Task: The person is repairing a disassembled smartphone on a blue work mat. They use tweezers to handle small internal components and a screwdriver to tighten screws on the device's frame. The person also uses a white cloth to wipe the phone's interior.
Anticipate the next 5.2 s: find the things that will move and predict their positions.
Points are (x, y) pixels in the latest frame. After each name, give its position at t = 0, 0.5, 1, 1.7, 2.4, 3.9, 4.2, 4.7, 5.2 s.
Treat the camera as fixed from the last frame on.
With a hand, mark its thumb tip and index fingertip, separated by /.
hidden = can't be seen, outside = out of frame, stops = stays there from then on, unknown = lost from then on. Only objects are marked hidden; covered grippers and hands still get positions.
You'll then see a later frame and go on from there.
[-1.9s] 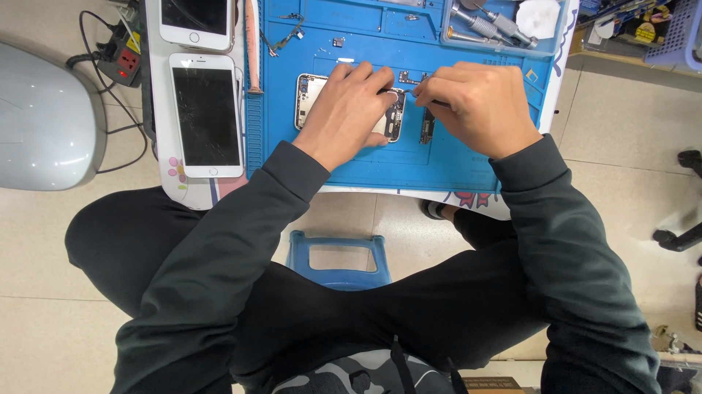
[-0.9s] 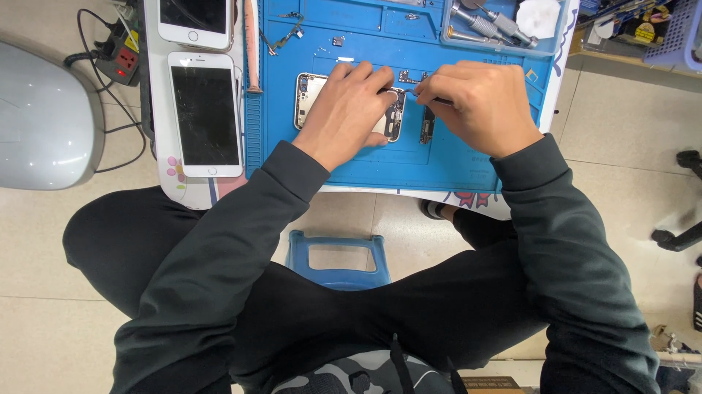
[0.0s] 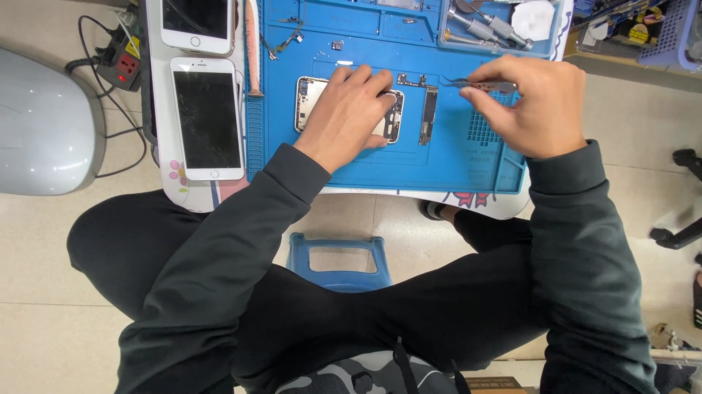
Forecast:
curved metal tweezers: (483, 84) (514, 134) (540, 141) (518, 128) stops
silver precision screwdriver: (503, 28) (503, 28) (503, 28) (504, 27) (496, 69) (425, 81) (421, 85) (407, 84) hidden
right hand: (463, 88)/(471, 80) (505, 137)/(494, 135) (511, 141)/(508, 131) (522, 39)/(520, 31) (476, 69)/(483, 56) (412, 84)/(412, 83) (411, 89)/(412, 84) (398, 83)/(417, 80) (413, 75)/(407, 62)

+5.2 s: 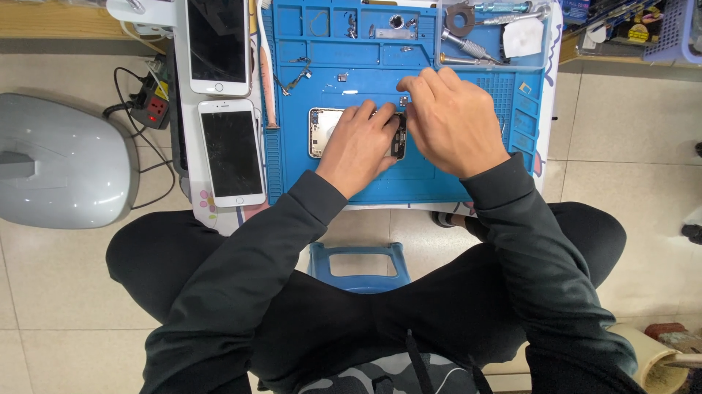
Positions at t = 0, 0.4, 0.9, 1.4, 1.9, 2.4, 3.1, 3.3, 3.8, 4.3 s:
silver precision screwdriver: hidden hidden hidden hidden (511, 52) (516, 34) (490, 45) stops
right hand: (412, 100)/(406, 89) (410, 93)/(411, 99) (409, 99)/(407, 87) (412, 95)/(400, 89) (535, 44)/(523, 44) (530, 35)/(532, 29) (505, 46)/(506, 46) (501, 45)/(500, 43) (415, 129)/(411, 115) (494, 124)/(496, 120)

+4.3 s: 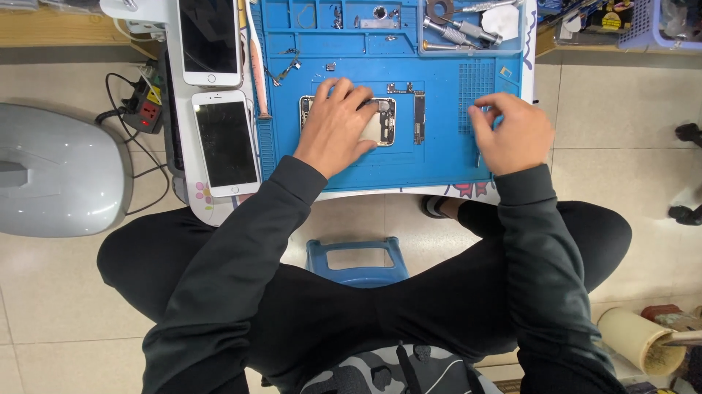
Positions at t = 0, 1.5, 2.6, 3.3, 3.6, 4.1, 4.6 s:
curved metal tweezers: (479, 140) (475, 193) (466, 168) (478, 98) (474, 99) (457, 113) (449, 111)
left hand: (372, 142)/(374, 109) (399, 180)/(400, 163) (415, 165)/(416, 164) (381, 138)/(372, 107) (382, 137)/(373, 107) (398, 131)/(403, 117) (393, 132)/(395, 132)
right hand: (476, 107)/(478, 103) (475, 184)/(468, 182) (427, 168)/(424, 165) (453, 98)/(453, 98) (450, 99)/(450, 99) (419, 125)/(419, 125) (413, 127)/(410, 129)

